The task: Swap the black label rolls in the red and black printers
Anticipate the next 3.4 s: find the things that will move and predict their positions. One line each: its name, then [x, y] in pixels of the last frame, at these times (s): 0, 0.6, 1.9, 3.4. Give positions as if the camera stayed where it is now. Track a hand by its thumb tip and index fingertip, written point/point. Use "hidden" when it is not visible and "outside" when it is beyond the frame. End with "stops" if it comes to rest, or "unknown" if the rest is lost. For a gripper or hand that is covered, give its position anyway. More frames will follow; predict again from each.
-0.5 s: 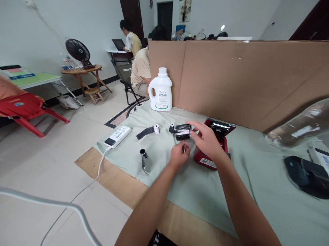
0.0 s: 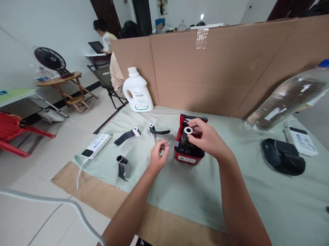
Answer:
black label roll: [188, 133] [189, 133] [187, 135] [189, 140]
left hand: [167, 147]/[168, 143] [177, 154]/[177, 147] [184, 137]/[183, 129] [187, 158]/[193, 153]
right hand: [190, 136]/[187, 127] [193, 135]/[186, 127] [191, 138]/[185, 138] [196, 130]/[197, 136]

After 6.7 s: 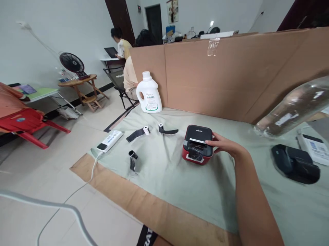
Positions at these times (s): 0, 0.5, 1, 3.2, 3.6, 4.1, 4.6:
red label printer: [198, 144] [198, 144] [198, 144] [153, 116] stops
black label printer: [295, 164] [295, 164] [295, 164] [278, 156] [204, 141] [201, 143] [201, 145]
right hand: [205, 140]/[204, 134] [205, 140]/[205, 135] [210, 153]/[209, 141] [257, 152]/[280, 146] [199, 145]/[217, 134] [192, 147]/[214, 136] [211, 140]/[213, 134]

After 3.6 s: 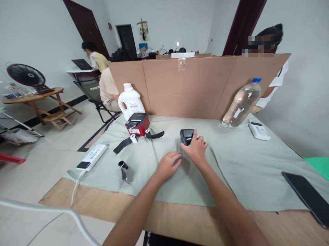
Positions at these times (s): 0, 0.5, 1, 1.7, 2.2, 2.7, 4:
left hand: [180, 160]/[184, 156] [173, 152]/[174, 146] [173, 147]/[179, 139] stops
right hand: [184, 142]/[197, 130] [178, 145]/[194, 133] [193, 136]/[193, 131] stops

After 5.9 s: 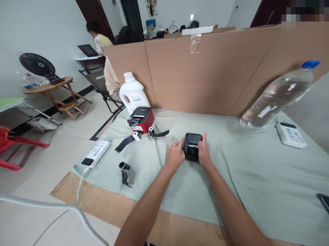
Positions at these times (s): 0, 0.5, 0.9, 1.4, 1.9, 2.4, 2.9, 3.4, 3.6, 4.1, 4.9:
left hand: [180, 151]/[185, 139] [181, 149]/[182, 135] [182, 152]/[185, 136] [180, 150]/[184, 137] [181, 149]/[185, 136] [188, 142]/[190, 131] [185, 124]/[187, 125] [191, 141]/[192, 138] [192, 139]/[193, 137] [190, 139]/[190, 137] [189, 139]/[189, 137]
right hand: [199, 141]/[205, 132] [202, 140]/[208, 132] [199, 140]/[206, 131] [199, 140]/[207, 131] [200, 140]/[205, 132] [201, 139]/[204, 132] [202, 139]/[204, 132] [204, 139]/[204, 132] [210, 138]/[207, 133] [207, 138]/[203, 133] [206, 138]/[202, 133]

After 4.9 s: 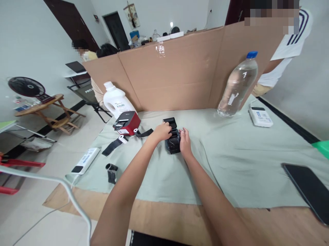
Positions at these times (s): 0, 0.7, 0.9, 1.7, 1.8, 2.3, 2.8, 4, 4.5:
black label printer: [173, 139] [172, 137] [172, 137] [171, 137] [171, 137] [174, 139] [176, 142] [175, 146] [175, 146]
black label roll: [173, 133] [147, 141] [134, 148] [131, 148] stops
left hand: [170, 134]/[170, 133] [149, 139]/[149, 137] [137, 147]/[134, 148] unknown
right hand: [182, 131]/[182, 127] [183, 131]/[182, 127] [182, 131]/[182, 127] [176, 134]/[179, 128] [175, 135]/[179, 128] [179, 138]/[179, 132] [182, 141]/[182, 136] [189, 135]/[189, 135] [190, 134]/[188, 136]

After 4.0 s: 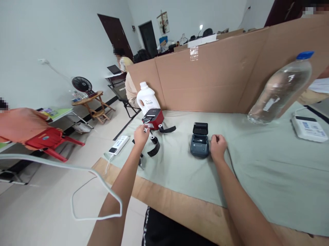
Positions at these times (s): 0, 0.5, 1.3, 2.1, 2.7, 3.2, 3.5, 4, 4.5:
black label roll: [161, 128] [162, 128] [198, 130] [198, 135] [199, 138] [198, 140] [199, 140] hidden hidden
left hand: [149, 130]/[149, 127] [162, 130]/[164, 126] [201, 132]/[203, 125] [199, 138]/[200, 130] [195, 150]/[191, 140] [199, 152]/[191, 141] [200, 155]/[195, 141] [199, 159]/[203, 158] [199, 160]/[203, 159]
right hand: [214, 136]/[213, 137] [215, 136]/[212, 137] [203, 136]/[198, 126] [200, 135]/[201, 134] [203, 137]/[203, 135] [203, 137]/[207, 131] [203, 129]/[205, 124] [201, 140]/[203, 135] [201, 139]/[203, 134]

